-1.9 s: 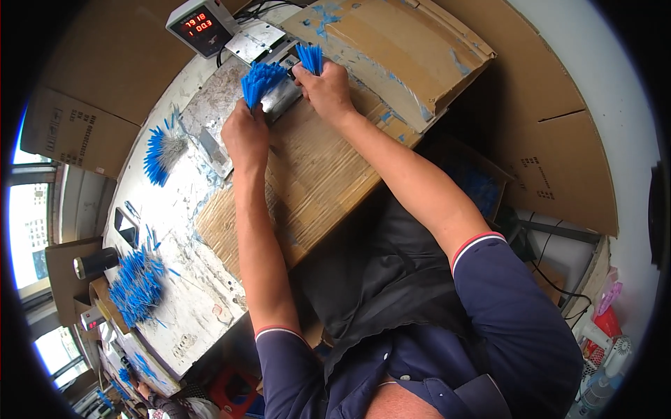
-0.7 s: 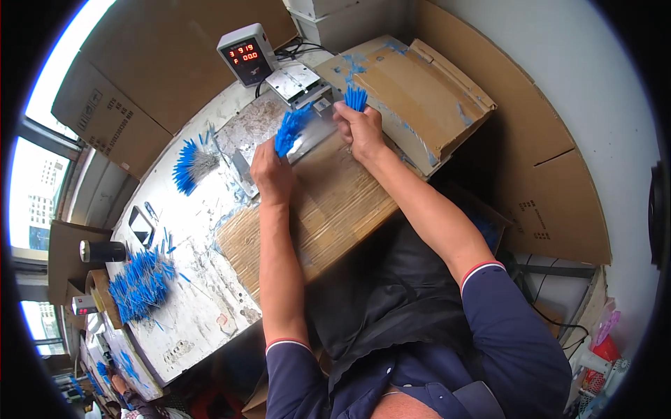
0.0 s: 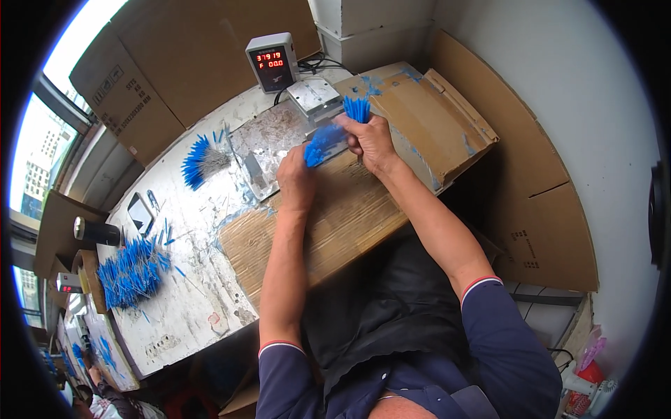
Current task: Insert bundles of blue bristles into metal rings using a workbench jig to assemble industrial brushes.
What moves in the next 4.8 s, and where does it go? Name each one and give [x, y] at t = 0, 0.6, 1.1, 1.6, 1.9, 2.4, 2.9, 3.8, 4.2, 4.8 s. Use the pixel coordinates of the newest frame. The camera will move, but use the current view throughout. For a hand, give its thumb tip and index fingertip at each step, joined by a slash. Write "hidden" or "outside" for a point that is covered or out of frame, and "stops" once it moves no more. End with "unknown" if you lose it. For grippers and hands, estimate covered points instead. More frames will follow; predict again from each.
large bundle of blue-tipped wire brushes: [320, 149] [288, 138] [288, 137] [281, 139] [274, 141] [271, 142] [304, 135] [289, 132] [304, 131] [311, 130]
small bundle of blue-tipped wire brushes: [358, 116] [327, 148] [335, 153] [353, 147] [355, 133] [354, 128] [355, 135] [353, 126] [356, 129] [361, 131]
left hand: [306, 158]/[309, 145] [304, 144]/[305, 142] [311, 145]/[308, 141] [302, 143]/[301, 141] [292, 144]/[290, 139] [284, 146]/[282, 141] [303, 150]/[300, 145] [293, 146]/[287, 144] [303, 146]/[299, 144] [303, 147]/[301, 146]
right hand: [341, 119]/[344, 121] [317, 158]/[319, 151] [316, 161]/[319, 153] [334, 153]/[341, 149] [338, 139]/[346, 134] [336, 133]/[341, 134] [341, 136]/[346, 135] [335, 131]/[342, 128] [342, 131]/[345, 127] [344, 140]/[351, 135]

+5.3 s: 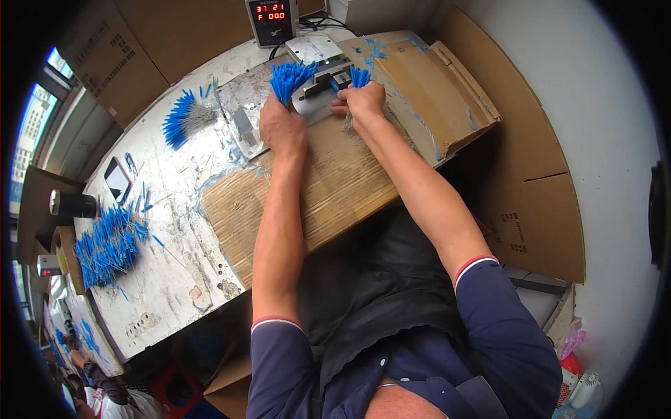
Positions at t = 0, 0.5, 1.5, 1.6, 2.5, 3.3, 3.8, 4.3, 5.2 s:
large bundle of blue-tipped wire brushes: [288, 86] [301, 84] [293, 84] [292, 84] [293, 83] [309, 87] [291, 84] [298, 85] [307, 86]
left hand: [287, 103]/[282, 102] [298, 101]/[292, 100] [293, 100]/[287, 100] [294, 101]/[287, 100] [295, 95]/[287, 93] [306, 102]/[298, 102] [292, 96]/[285, 96] [298, 98]/[291, 97] [302, 102]/[295, 102]
right hand: [338, 93]/[349, 87] [345, 88]/[347, 88] [335, 102]/[342, 101] [334, 99]/[340, 100] [330, 87]/[338, 86] [338, 97]/[344, 96] [337, 92]/[343, 90] [340, 87]/[344, 89] [341, 98]/[348, 95]

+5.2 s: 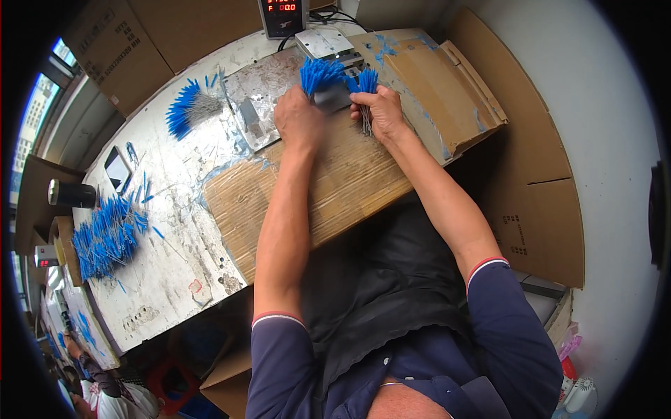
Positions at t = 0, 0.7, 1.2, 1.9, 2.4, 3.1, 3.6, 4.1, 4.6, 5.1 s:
large bundle of blue-tipped wire brushes: [316, 80] [304, 77] [312, 77] [318, 79] [303, 76] [304, 76] [299, 75] [312, 77] [314, 78] [299, 89]
left hand: [310, 95]/[303, 95] [304, 90]/[296, 86] [310, 92]/[302, 89] [314, 95]/[305, 93] [303, 90]/[296, 88] [306, 90]/[298, 86] [303, 87]/[294, 85] [312, 94]/[305, 92] [311, 96]/[306, 91] [312, 106]/[310, 102]
right hand: [350, 93]/[357, 91] [343, 85]/[351, 82] [353, 81]/[356, 82] [358, 83]/[358, 84] [347, 89]/[353, 90] [343, 88]/[353, 84] [341, 80]/[347, 82] [352, 80]/[353, 82] [363, 81]/[363, 85] [365, 85]/[362, 83]

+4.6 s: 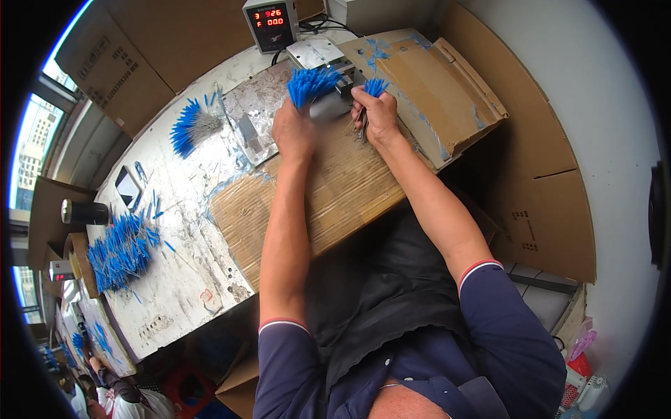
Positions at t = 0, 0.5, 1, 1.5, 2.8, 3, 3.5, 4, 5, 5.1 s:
large bundle of blue-tipped wire brushes: [307, 90] [293, 102] [289, 112] [277, 114] [302, 112] [313, 112] [298, 112] [289, 103] [296, 96] [295, 96]
small bundle of blue-tipped wire brushes: [372, 95] [371, 100] [362, 99] [354, 103] [365, 99] stops
left hand: [306, 107]/[300, 103] [308, 118]/[305, 113] [306, 126]/[302, 125] [294, 125]/[288, 122] [307, 125]/[306, 116] [316, 122]/[313, 113] [309, 126]/[307, 122] [301, 119]/[295, 118] [309, 111]/[300, 110] [309, 110]/[299, 109]
right hand: [354, 89]/[355, 92] [356, 93]/[354, 92] [346, 94]/[345, 101] [338, 98]/[338, 103] [348, 92]/[347, 95] [350, 97]/[350, 96] [352, 91]/[350, 91] [346, 93]/[345, 94] stops

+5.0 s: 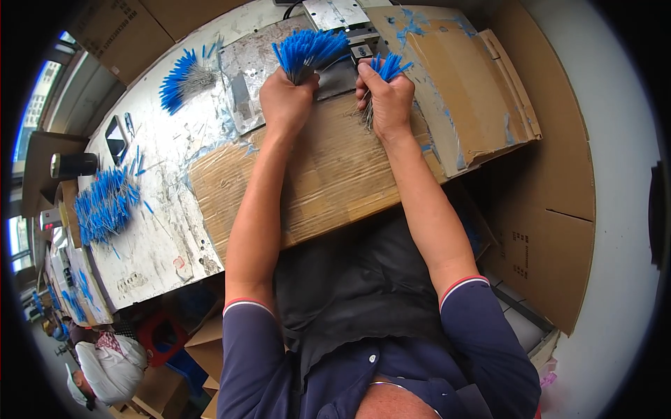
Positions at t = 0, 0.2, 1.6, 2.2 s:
large bundle of blue-tipped wire brushes: [304, 58] [304, 57] [318, 67] [296, 63]
small bundle of blue-tipped wire brushes: [385, 76] [384, 76] [386, 25] [346, 83]
left hand: [316, 77]/[307, 74] [316, 76]/[306, 73] [323, 84]/[326, 83] [322, 76]/[318, 72]
right hand: [363, 66]/[363, 66] [364, 65]/[362, 67] [351, 22]/[351, 36] [324, 86]/[324, 95]

